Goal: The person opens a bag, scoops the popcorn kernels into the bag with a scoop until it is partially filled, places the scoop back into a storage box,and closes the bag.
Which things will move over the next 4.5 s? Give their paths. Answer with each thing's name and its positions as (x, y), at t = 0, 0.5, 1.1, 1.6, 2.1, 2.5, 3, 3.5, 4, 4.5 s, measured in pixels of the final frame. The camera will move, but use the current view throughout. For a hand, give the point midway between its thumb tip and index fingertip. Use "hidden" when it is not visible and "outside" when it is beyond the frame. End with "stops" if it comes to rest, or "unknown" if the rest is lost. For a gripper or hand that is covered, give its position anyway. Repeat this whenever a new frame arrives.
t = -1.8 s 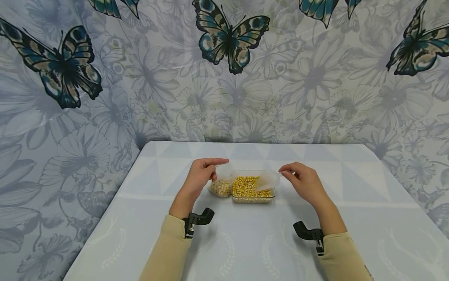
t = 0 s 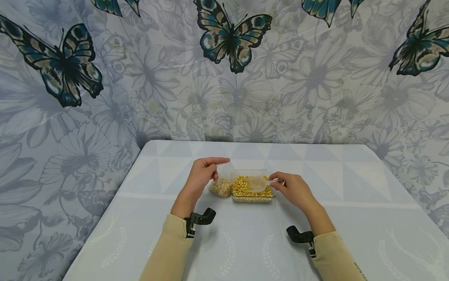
translucent plastic scoop: (258, 184) (257, 184) (257, 184) (258, 184) (257, 183) (257, 181) (257, 176) (257, 170) (256, 166) (253, 167)
right hand: (270, 184) (268, 184) (269, 183) (270, 183) (273, 180) (275, 177) (277, 175) (279, 170) (280, 167) (276, 167)

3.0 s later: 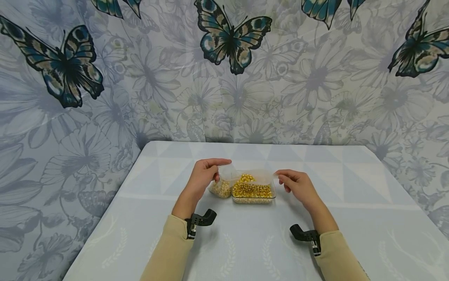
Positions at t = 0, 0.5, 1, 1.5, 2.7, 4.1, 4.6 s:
translucent plastic scoop: (257, 177) (257, 171) (256, 167) (253, 168) (252, 170) (253, 169) (257, 167)
right hand: (277, 176) (279, 171) (280, 168) (276, 168) (271, 168) (273, 168) (278, 165)

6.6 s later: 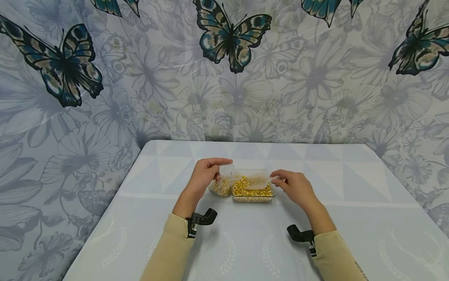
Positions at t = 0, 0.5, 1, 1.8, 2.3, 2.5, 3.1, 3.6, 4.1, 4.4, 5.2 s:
translucent plastic scoop: (259, 183) (255, 183) (256, 183) (257, 184) (256, 182) (256, 181) (257, 174) (257, 168) (255, 167) (251, 170) (250, 170)
right hand: (271, 181) (268, 181) (268, 182) (270, 180) (271, 179) (273, 177) (277, 172) (279, 168) (277, 167) (274, 168) (270, 167)

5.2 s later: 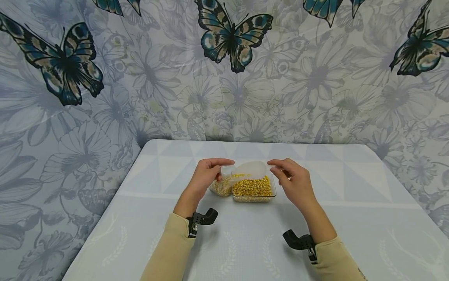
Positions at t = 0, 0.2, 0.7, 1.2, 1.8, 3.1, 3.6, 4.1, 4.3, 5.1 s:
translucent plastic scoop: (251, 169) (252, 170) (252, 170) (256, 167) (260, 171) (257, 181) (284, 178) stops
clear storage box of popcorn kernels: (253, 187) (253, 187) (253, 187) (253, 187) (253, 187) (253, 187) (253, 187) (253, 188) (254, 188) (271, 185)
right hand: (271, 167) (271, 167) (271, 166) (278, 164) (279, 167) (275, 173) (271, 176) (270, 177) (271, 177) (289, 173)

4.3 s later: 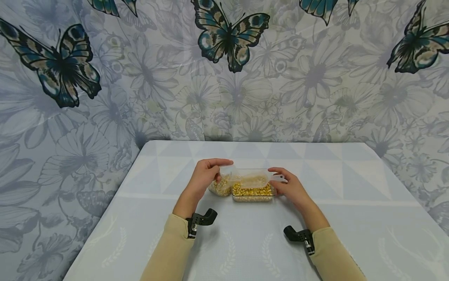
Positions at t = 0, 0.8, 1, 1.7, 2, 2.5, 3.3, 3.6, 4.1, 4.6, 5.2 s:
small clear zip bag of kernels: (222, 183) (223, 183) (223, 183) (223, 183) (223, 183) (223, 184) (233, 188) (239, 189) (248, 194) (250, 194) (252, 195)
clear storage box of popcorn kernels: (253, 187) (269, 184) (274, 183) (278, 183) stops
left hand: (225, 165) (225, 165) (225, 165) (225, 165) (225, 165) (225, 164) (236, 167) (240, 169) (244, 173) (243, 183) (242, 184)
right hand: (270, 176) (288, 172) (294, 172) (299, 172) (301, 169) (284, 164) (247, 190) (255, 189) (264, 184) (266, 181) (269, 177)

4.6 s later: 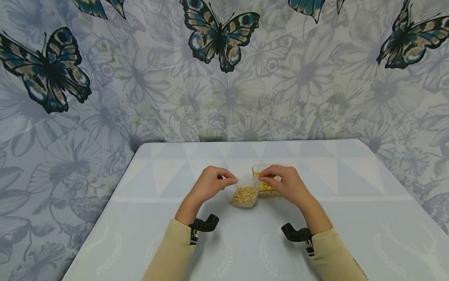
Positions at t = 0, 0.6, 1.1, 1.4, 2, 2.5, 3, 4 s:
left hand: (237, 183) (237, 184) (237, 183) (236, 184) (243, 183) (244, 183) (246, 184) (235, 182)
right hand: (260, 181) (263, 176) (262, 180) (260, 181) (256, 183) (252, 184) (250, 185) (262, 180)

